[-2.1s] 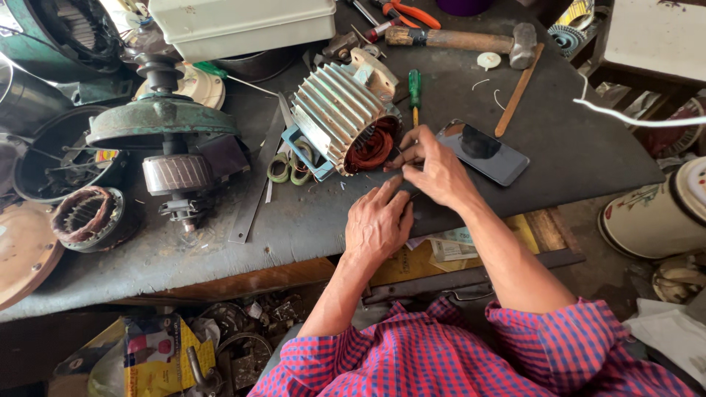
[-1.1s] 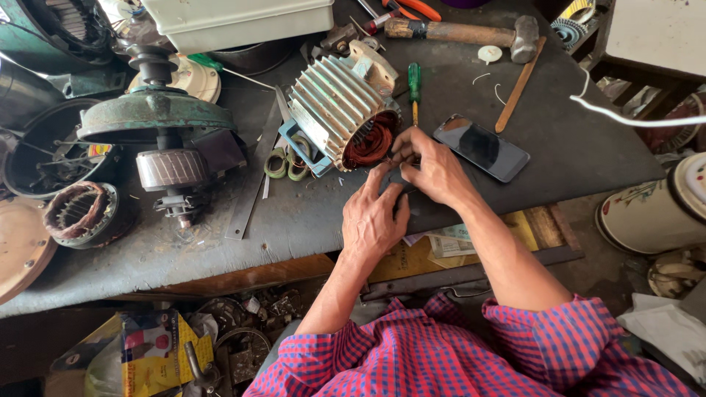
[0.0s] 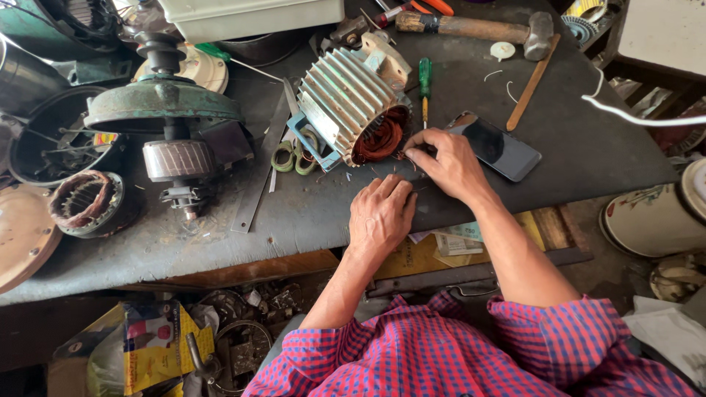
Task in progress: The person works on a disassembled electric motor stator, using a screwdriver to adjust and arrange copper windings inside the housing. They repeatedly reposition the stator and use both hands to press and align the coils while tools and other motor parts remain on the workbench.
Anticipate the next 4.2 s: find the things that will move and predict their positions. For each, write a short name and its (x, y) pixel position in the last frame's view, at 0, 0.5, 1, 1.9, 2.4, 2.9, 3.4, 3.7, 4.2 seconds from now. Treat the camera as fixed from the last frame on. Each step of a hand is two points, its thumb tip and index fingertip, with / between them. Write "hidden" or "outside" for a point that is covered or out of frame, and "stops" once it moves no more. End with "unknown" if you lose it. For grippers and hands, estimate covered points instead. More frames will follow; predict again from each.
right hand: (409, 154)/(412, 148) (411, 155)/(407, 145) (419, 144)/(415, 138) (418, 152)/(410, 141) (426, 142)/(418, 134) (411, 158)/(410, 150) (414, 160)/(414, 153) (418, 159)/(416, 155) (421, 154)/(415, 141)

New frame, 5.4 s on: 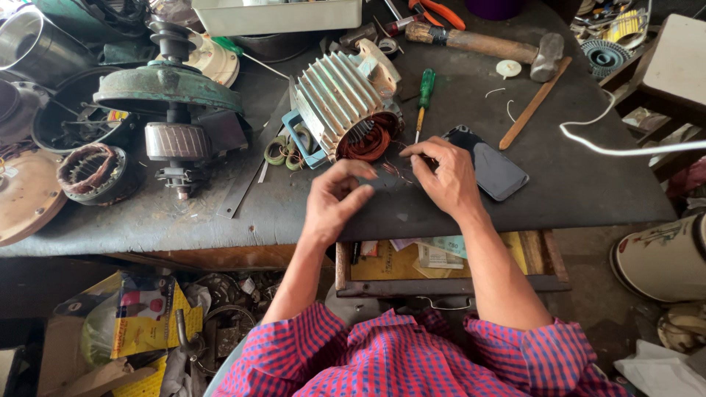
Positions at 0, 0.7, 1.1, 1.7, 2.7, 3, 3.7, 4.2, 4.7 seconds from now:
small bunch of thin copper wire: (395, 170) (369, 171) hidden hidden hidden hidden hidden hidden hidden
left hand: (372, 192)/(371, 177) (363, 179)/(359, 167) (362, 180)/(363, 179) (358, 189)/(363, 196) (366, 147)/(273, 128) (358, 152)/(279, 123) stops
right hand: (414, 159)/(405, 154) (379, 181)/(377, 167) (386, 168)/(382, 161) (392, 181)/(381, 174) (378, 170)/(378, 149) (370, 161)/(378, 150) (367, 160)/(377, 147) (372, 160)/(373, 145) (376, 159)/(374, 138)

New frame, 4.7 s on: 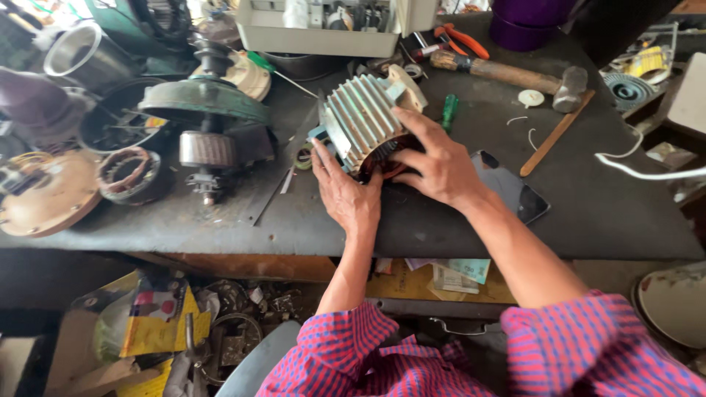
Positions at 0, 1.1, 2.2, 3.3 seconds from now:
left hand: (378, 170)/(309, 138) (380, 172)/(311, 137) (379, 170)/(317, 137) (388, 184)/(323, 134)
right hand: (397, 178)/(397, 158) (404, 158)/(431, 112) (398, 179)/(397, 164) (461, 130)/(461, 115)

